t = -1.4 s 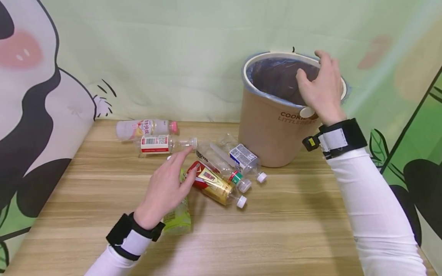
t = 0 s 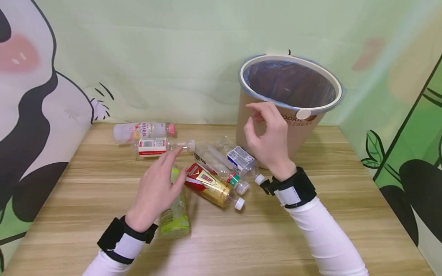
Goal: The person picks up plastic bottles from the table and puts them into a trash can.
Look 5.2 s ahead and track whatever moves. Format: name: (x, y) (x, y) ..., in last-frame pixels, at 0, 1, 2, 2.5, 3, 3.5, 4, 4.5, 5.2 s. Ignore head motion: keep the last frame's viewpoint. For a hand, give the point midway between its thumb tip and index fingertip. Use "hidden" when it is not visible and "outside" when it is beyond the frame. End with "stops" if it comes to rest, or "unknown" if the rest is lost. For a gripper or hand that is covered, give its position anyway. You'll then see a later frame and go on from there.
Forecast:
red and gold labeled bottle: (212, 186) (212, 186) (208, 182) (208, 182) (208, 184) (210, 188) (213, 194) (213, 194) (213, 198)
left hand: (185, 156) (174, 160) (178, 170) (180, 172) (181, 173) (182, 173) (183, 173) stops
right hand: (245, 115) (220, 153) (199, 175) (199, 177) (201, 181) (204, 185) (206, 188) (198, 186) (203, 194)

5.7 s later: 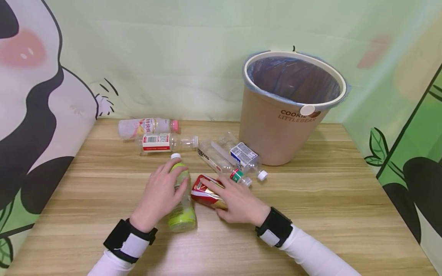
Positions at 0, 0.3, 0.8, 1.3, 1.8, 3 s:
red and gold labeled bottle: (216, 195) (217, 196) (221, 188) (227, 179) (230, 164) (260, 70)
lime green labeled bottle: (181, 195) (181, 195) (181, 195) (185, 194) (190, 192) (185, 193)
left hand: (188, 171) (188, 171) (190, 169) (193, 167) (199, 166) (199, 167)
right hand: (207, 191) (208, 190) (213, 180) (220, 166) (224, 152) (257, 61)

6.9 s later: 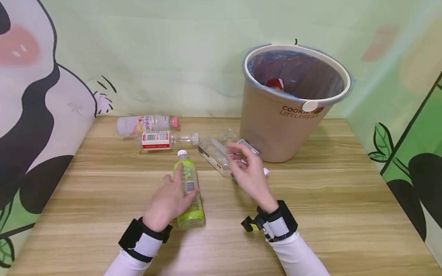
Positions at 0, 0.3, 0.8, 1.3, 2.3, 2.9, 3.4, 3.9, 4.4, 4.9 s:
lime green labeled bottle: (188, 190) (188, 189) (189, 190) (188, 185) (177, 170) (176, 169) (184, 157) (193, 153) (201, 154) (206, 154)
left hand: (190, 173) (193, 173) (195, 173) (190, 170) (185, 169) (181, 167) (184, 156) (192, 152) (198, 156) (200, 158)
right hand: (224, 152) (223, 152) (224, 152) (224, 152) (223, 153) (223, 154) (223, 154) (222, 153) (217, 154) (214, 152)

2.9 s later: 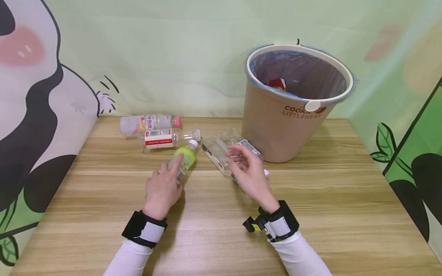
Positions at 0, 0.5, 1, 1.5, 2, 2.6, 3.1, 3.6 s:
lime green labeled bottle: (178, 169) (186, 157) (195, 153) (204, 153) (209, 154) (217, 150) (236, 116) (278, 47)
left hand: (183, 167) (187, 156) (195, 152) (200, 155) (202, 157) (203, 155) (201, 151) (201, 150)
right hand: (225, 154) (225, 153) (224, 153) (219, 154) (216, 152) (219, 149) (238, 119) (274, 57)

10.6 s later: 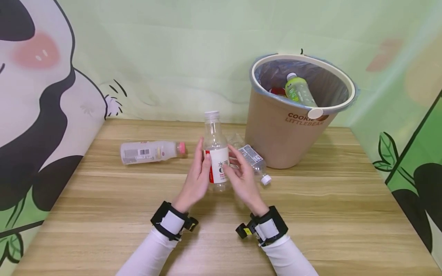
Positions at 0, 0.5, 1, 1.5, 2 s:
clear bottle with red and white label: (217, 153) (221, 154) (222, 153) (233, 127) (267, 71)
right hand: (222, 154) (223, 153) (224, 151) (233, 129) (266, 79)

